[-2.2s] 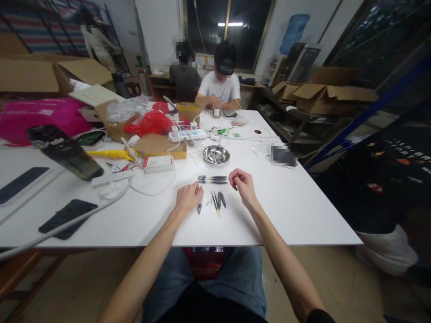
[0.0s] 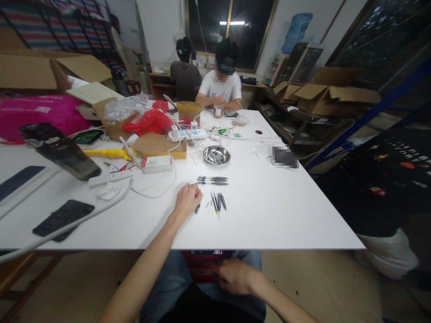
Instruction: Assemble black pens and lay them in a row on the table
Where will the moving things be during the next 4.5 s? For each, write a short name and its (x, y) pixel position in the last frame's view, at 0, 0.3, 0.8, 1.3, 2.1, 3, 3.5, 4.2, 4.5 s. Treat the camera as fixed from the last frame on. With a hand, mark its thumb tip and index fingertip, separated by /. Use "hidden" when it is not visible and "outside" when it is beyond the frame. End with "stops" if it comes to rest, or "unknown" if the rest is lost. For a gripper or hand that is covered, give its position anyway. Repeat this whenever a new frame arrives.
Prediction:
thin black ink refill: (213, 202) (213, 202) (213, 202) (213, 202) (217, 171) (217, 173) (212, 176) (219, 175) (219, 174)
left hand: (197, 191)/(198, 196) (197, 192)/(198, 193) (199, 190)/(198, 190) (196, 188)/(197, 189) (211, 184)/(214, 182) (209, 184)/(212, 184) (210, 182)/(212, 182) (209, 181)/(209, 184) (208, 181)/(208, 182)

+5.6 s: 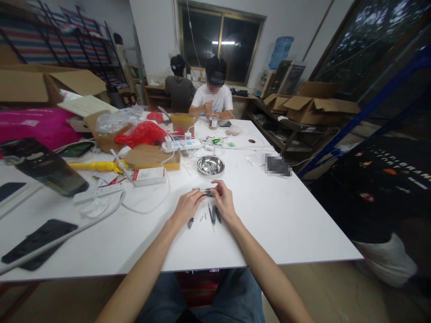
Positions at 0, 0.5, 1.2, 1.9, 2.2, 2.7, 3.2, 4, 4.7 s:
right hand: (212, 190)/(211, 184) (208, 191)/(208, 187) (213, 216)/(212, 199) (209, 218)/(207, 210) (206, 219)/(203, 215) (211, 205)/(208, 202) (210, 196)/(212, 195) (205, 197)/(206, 201) (208, 193)/(207, 201)

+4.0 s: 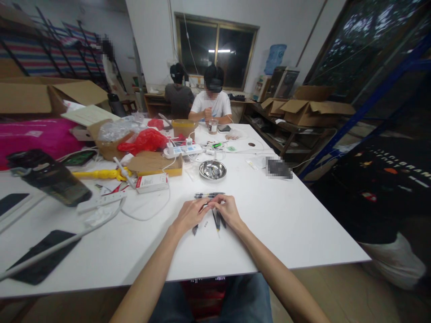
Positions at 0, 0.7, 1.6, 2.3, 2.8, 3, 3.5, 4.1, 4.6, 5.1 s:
black pen grip section: (223, 221) hidden (223, 217) (222, 197) (221, 198) (221, 199) (218, 199) (214, 201) hidden hidden
left hand: (209, 206)/(210, 207) (209, 202)/(211, 203) (210, 204)/(211, 207) (212, 205)/(213, 206) (211, 204)/(213, 206) (211, 204)/(212, 205) (209, 204)/(211, 203) (198, 206)/(203, 183) (211, 205)/(216, 198) (209, 202)/(214, 199)
right hand: (209, 201)/(210, 205) (211, 198)/(211, 206) (223, 228)/(219, 207) (229, 188)/(222, 195) (227, 188)/(220, 195) (226, 189)/(220, 195) (221, 194)/(218, 195) (214, 202)/(212, 199) (216, 199)/(215, 200) (209, 300)/(207, 279)

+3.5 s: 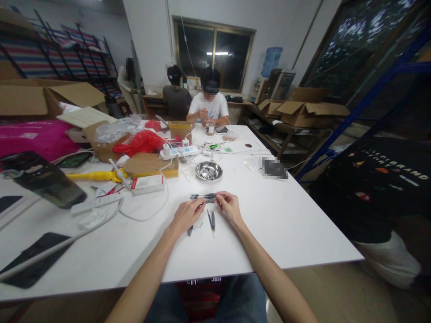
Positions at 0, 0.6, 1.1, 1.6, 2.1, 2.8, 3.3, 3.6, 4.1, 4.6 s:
clear and black pen body: (205, 202) (198, 202) (202, 204) (199, 202) stops
left hand: (204, 205)/(207, 204) (194, 207)/(199, 184) (206, 206)/(212, 199) (204, 203)/(209, 200) (203, 203)/(208, 201) stops
right hand: (216, 195)/(214, 196) (209, 203)/(207, 200) (211, 199)/(210, 201) (205, 301)/(204, 281) (212, 295)/(210, 282) (212, 294)/(212, 285) (208, 293)/(206, 283) (219, 282)/(216, 277) (219, 283)/(216, 277) (204, 316)/(195, 314)

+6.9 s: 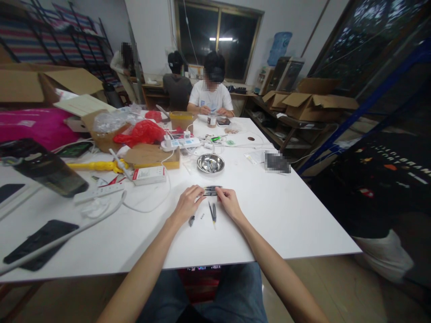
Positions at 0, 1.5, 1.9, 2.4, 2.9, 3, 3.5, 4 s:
left hand: (206, 196)/(205, 194) (202, 195)/(201, 197) (199, 197)/(201, 197) (198, 197)/(199, 196) (200, 195)/(201, 199) (200, 195)/(201, 199) (195, 194)/(196, 201) (198, 196)/(198, 203)
right hand: (216, 188)/(219, 200) (214, 190)/(216, 199) (216, 195)/(216, 194) (216, 197)/(216, 196) (217, 191)/(216, 196) (218, 191)/(216, 195) (215, 194)/(212, 195) (210, 197)/(208, 196)

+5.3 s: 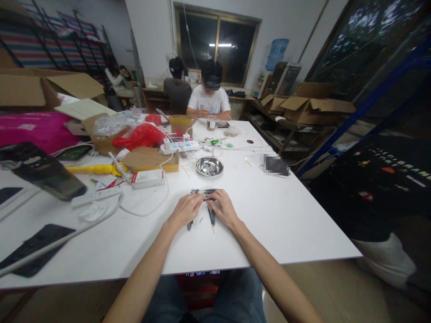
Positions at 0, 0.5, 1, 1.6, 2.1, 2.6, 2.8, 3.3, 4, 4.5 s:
clear and black pen body: (203, 199) (198, 196) (195, 196) (196, 195) (199, 199) (198, 193) (191, 196) (184, 217) (188, 221) (189, 221)
thin black ink refill: hidden hidden hidden hidden (206, 197) (218, 185) (223, 199) (209, 210) (206, 214) (204, 217)
black pen grip section: hidden (208, 195) hidden hidden (217, 214) stops
left hand: (203, 201)/(209, 200) (191, 195)/(193, 201) (190, 196)/(192, 201) (192, 196)/(193, 201) (199, 198)/(199, 204) (197, 195)/(198, 198) (193, 195)/(193, 198) (192, 199)/(193, 200) (195, 202)/(196, 203) (195, 202)/(196, 203)
right hand: (208, 201)/(206, 200) (211, 202)/(210, 205) (203, 216)/(203, 220) (220, 199)/(217, 198) (212, 197)/(212, 195) (223, 177)/(223, 182) (219, 182)/(220, 190) (206, 193)/(206, 200) (204, 198)/(204, 203) (212, 193)/(210, 196)

